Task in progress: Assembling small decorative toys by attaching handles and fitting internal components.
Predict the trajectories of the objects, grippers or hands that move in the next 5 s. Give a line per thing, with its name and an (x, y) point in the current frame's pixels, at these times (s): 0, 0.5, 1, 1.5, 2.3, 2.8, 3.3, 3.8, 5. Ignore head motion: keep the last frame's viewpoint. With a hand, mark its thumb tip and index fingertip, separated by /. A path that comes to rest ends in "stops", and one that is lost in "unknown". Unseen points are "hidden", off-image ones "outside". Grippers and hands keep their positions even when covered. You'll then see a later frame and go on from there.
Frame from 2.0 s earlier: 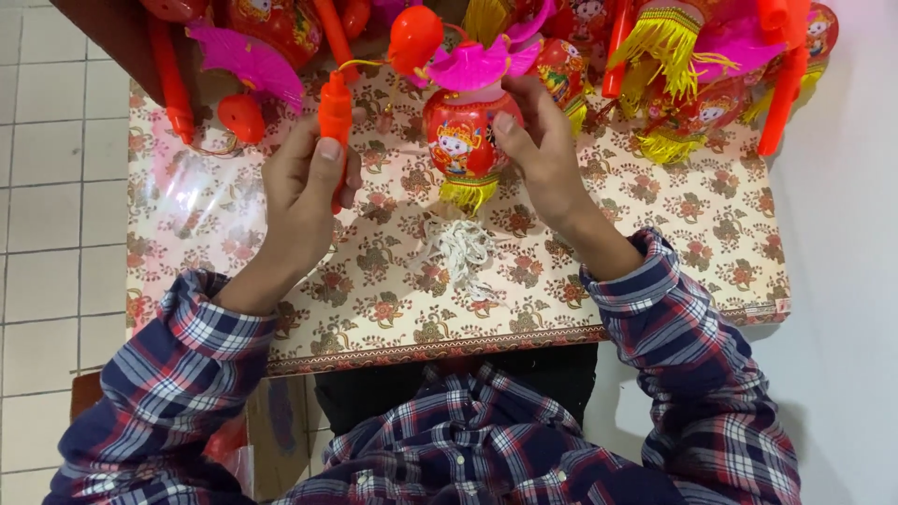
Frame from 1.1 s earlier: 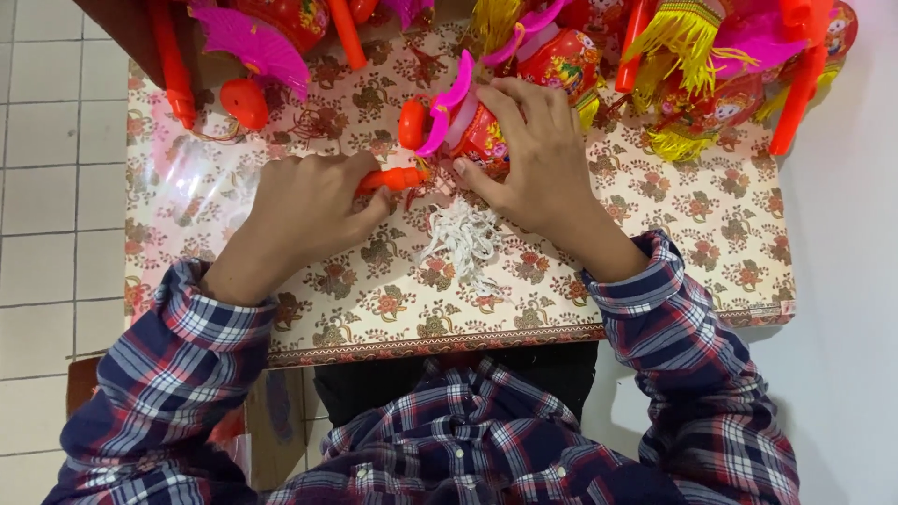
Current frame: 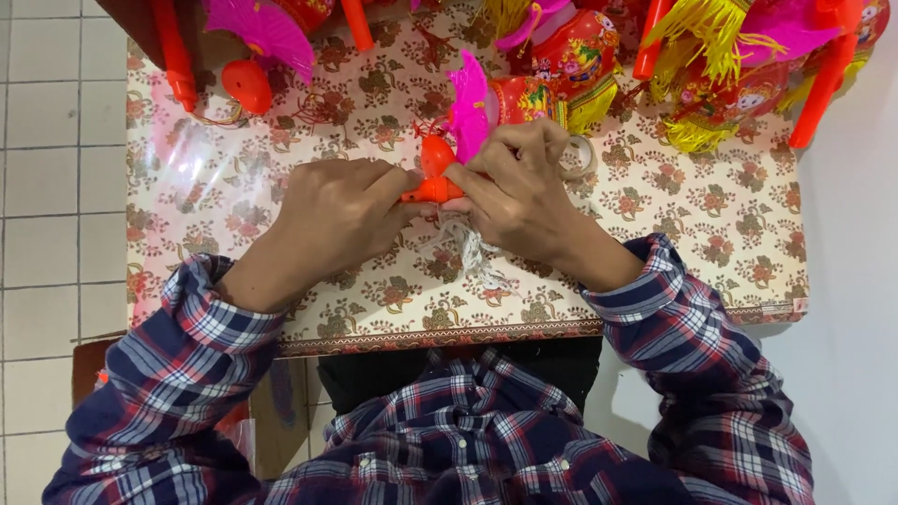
left hand: (427, 206)/(406, 191) (424, 206)/(407, 196) (421, 204)/(405, 169) (428, 186)/(404, 158) (425, 206)/(397, 176) (434, 215)/(406, 173) (427, 200)/(401, 173) (435, 207)/(413, 165) (430, 205)/(409, 169)
right hand: (438, 210)/(454, 175) (436, 212)/(449, 177) (443, 203)/(461, 166) (445, 197)/(460, 158) (447, 201)/(457, 163) (446, 207)/(455, 169) (445, 205)/(459, 168) (445, 204)/(455, 168) (449, 195)/(461, 162)

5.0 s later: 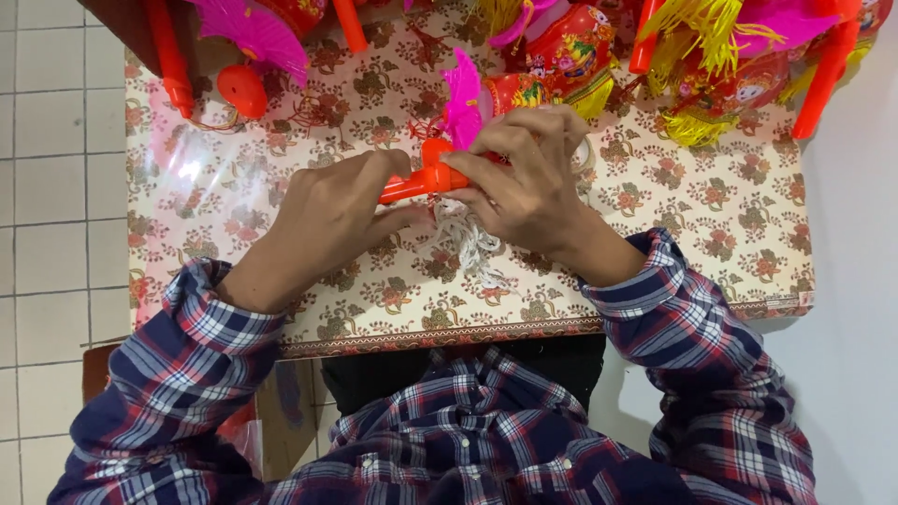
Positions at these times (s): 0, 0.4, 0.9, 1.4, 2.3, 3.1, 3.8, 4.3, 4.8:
orange-red handle tube: (401, 188) (389, 166) (411, 183) (407, 177) (416, 119) (444, 131) (428, 131) (461, 203) (431, 192)
orange-red handle cap: (445, 177) (441, 172) (450, 209) (450, 209) (450, 209) (450, 209) (450, 209) (452, 200) (453, 191)
blue and white battery: hidden (408, 158) (466, 163) (581, 150) hidden (594, 200) stops
blue and white battery: hidden hidden hidden hidden hidden (534, 126) (572, 191) (569, 196) hidden
left hand: (425, 206)/(402, 170) (410, 180)/(403, 150) (426, 194)/(427, 169) (424, 192)/(417, 159) (480, 138)/(481, 142) (466, 137)/(445, 112) (450, 142)/(426, 118) (474, 242)/(461, 189) (448, 218)/(438, 193)
right hand: (443, 196)/(455, 162) (435, 195)/(449, 159) (491, 158)/(490, 142) (595, 137)/(615, 151) (502, 168)/(468, 163) (548, 122)/(539, 113) (577, 177)/(561, 177) (548, 143)/(559, 150) (470, 194)/(465, 181)

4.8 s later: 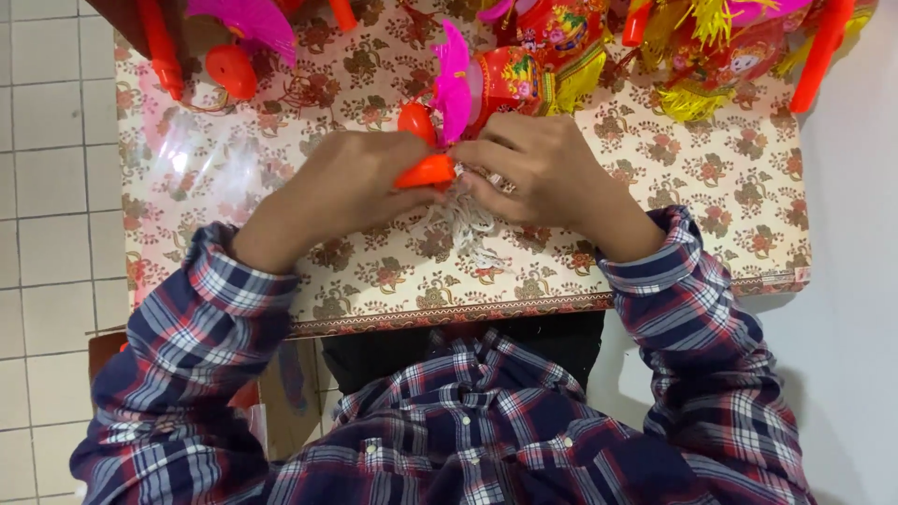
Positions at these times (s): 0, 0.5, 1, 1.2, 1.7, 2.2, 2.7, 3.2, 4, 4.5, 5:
orange-red handle tube: (424, 173) (404, 149) (415, 145) (418, 166) (399, 154) (401, 147) (399, 133) (401, 132) (412, 126) (418, 124) (412, 109)
orange-red handle cap: (446, 171) (447, 162) (440, 146) (440, 151) (448, 151) (456, 142) (459, 136) (462, 135) (467, 128) (470, 124) (469, 115)
left hand: (441, 199)/(431, 173) (444, 176)/(428, 153) (421, 148)/(415, 166) (416, 145)/(399, 194) (433, 174)/(419, 137) (426, 161)/(406, 130) (424, 142)/(404, 122) (420, 137)/(396, 127) (416, 135)/(399, 115) (424, 132)/(407, 104) (404, 109)/(387, 90)
right hand: (462, 173)/(457, 160) (458, 176)/(451, 154) (461, 153)/(454, 142) (461, 158)/(450, 155) (466, 158)/(459, 137) (470, 150)/(465, 127) (469, 146)/(473, 123) (471, 145)/(475, 125) (476, 140)/(481, 118) (484, 128)/(485, 109) (513, 112)/(497, 86)

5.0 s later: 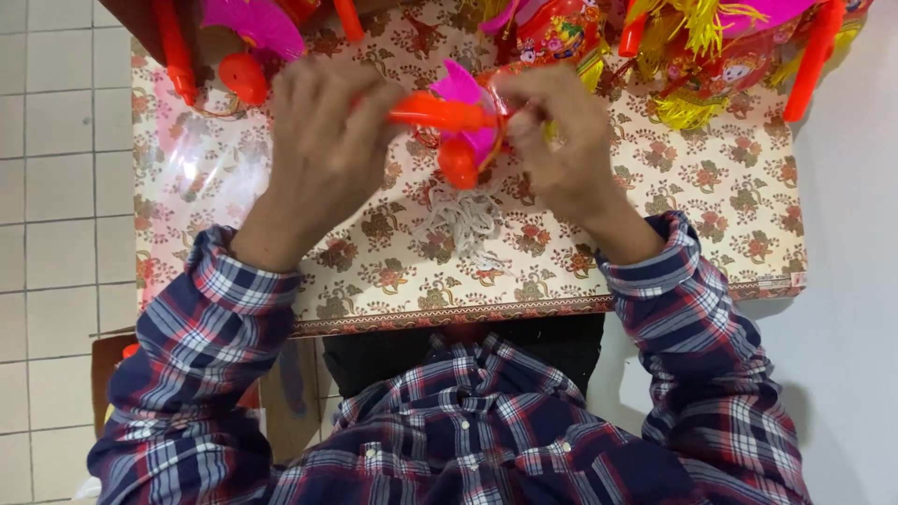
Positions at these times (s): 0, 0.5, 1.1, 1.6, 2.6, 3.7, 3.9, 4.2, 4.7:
red toy lantern with pink roof and yellow tassel: (502, 93) (477, 121) (407, 53) (430, 104) (462, 151) (458, 155) (462, 151) (456, 150) (470, 177)
orange-red handle tube: (417, 109) (387, 85) (270, 28) (357, 55) (412, 128) (423, 154) (423, 159) (428, 170) (462, 226)
orange-red handle cap: (471, 116) (405, 50) hidden hidden (429, 124) (442, 174) (442, 182) (446, 198) (486, 262)
bundle of white strings: (467, 217) (467, 217) (463, 211) (485, 157) (487, 116) (477, 119) (486, 113) (487, 122) (489, 127)
left hand: (409, 110)/(393, 91) (427, 142)/(397, 101) (375, 85)/(360, 67) (439, 149)/(374, 42) (448, 213)/(426, 116) (454, 203)/(433, 135) (446, 209)/(435, 137) (442, 190)/(437, 146) (442, 201)/(470, 190)
right hand: (514, 113)/(499, 89) (485, 118)/(490, 75) (471, 194)/(466, 173) (473, 166)/(490, 144) (493, 124)/(479, 90) (485, 127)/(467, 74) (492, 122)/(473, 71) (484, 125)/(469, 73) (482, 140)/(454, 105)

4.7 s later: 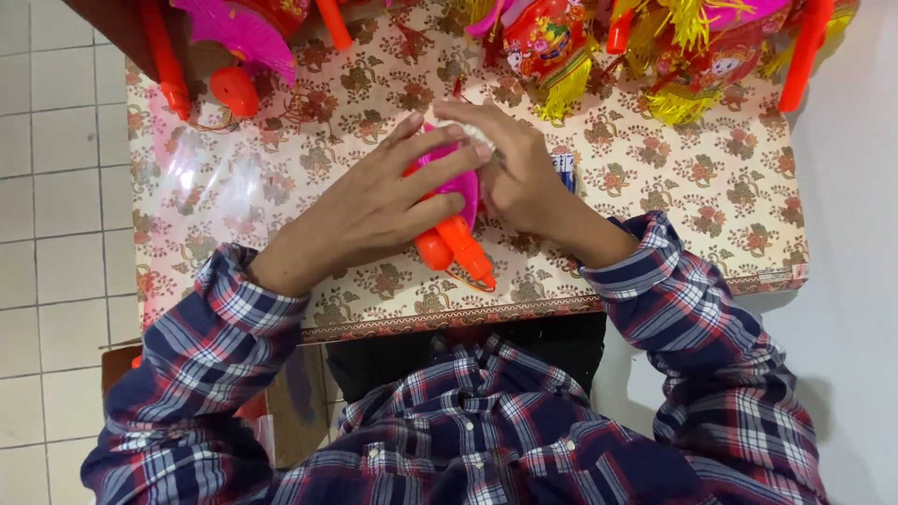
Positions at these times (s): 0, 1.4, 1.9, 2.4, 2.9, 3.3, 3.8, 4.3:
red toy lantern with pink roof and yellow tassel: (456, 182) (409, 128) (418, 120) (410, 118) (422, 114) (418, 116) (415, 118) (432, 81)
orange-red handle tube: (452, 231) (353, 71) (340, 49) (315, 35) (330, 45) (330, 46) (322, 57) (334, 85)
orange-red handle cap: (477, 267) (361, 34) hidden hidden hidden hidden hidden hidden
bundle of white strings: (470, 133) (439, 161) (460, 128) (442, 113) (432, 148) (437, 143) (459, 139) (465, 136)
left hand: (432, 207)/(458, 195) (429, 144)/(368, 75) (405, 107)/(383, 86) (378, 92)/(373, 109) (381, 93)/(381, 113) (374, 87)/(376, 121) (362, 76)/(380, 112) (355, 102)/(422, 115)
right hand: (467, 146)/(439, 112) (447, 147)/(435, 83) (449, 131)/(454, 120) (452, 140)/(451, 123) (429, 166)/(439, 152) (445, 154)/(455, 144) (455, 140)/(467, 136) (452, 153)/(474, 150)

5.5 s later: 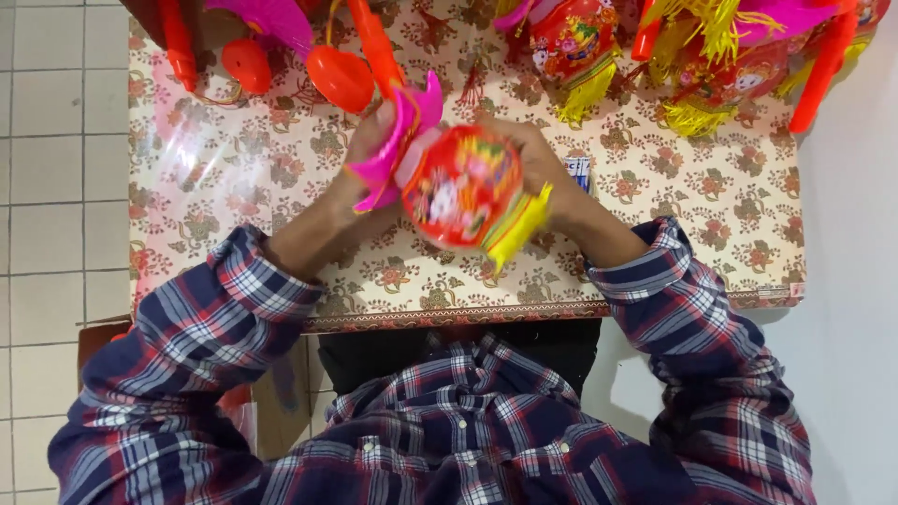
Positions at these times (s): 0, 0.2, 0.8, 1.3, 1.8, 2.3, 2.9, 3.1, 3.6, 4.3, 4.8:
red toy lantern with pink roof and yellow tassel: (460, 185) (455, 204) (448, 195) (442, 173) (447, 196) (457, 192) (435, 161) (412, 124) (420, 148) (638, 13) outside
orange-red handle tube: (379, 53) (370, 63) (376, 100) (363, 58) (406, 120) (411, 120) (369, 66) (308, 45) (330, 29) outside outside
orange-red handle cap: hidden hidden (362, 62) (357, 17) (424, 81) (432, 81) hidden hidden hidden hidden hidden
bundle of white strings: (491, 147) (491, 149) (480, 154) (517, 109) (511, 185) (533, 143) (505, 191) (495, 154) (490, 126) (490, 126) hidden
left hand: (395, 127)/(433, 111) (396, 141)/(412, 115) (452, 205)/(416, 131) (451, 178)/(410, 92) (457, 233)/(430, 109) (460, 228)/(426, 130) (430, 152)/(402, 75) (352, 97)/(350, 27) (303, 42)/(367, 64) (429, 24)/(438, 20) outside
right hand: (485, 179)/(465, 162) (490, 139)/(485, 143) (462, 166)/(432, 156) (523, 132)/(509, 99) (473, 184)/(489, 170) (513, 147)/(532, 126) (489, 175)/(496, 177) (484, 156)/(484, 146) (438, 219)/(470, 101) (658, 77)/(750, 1) outside

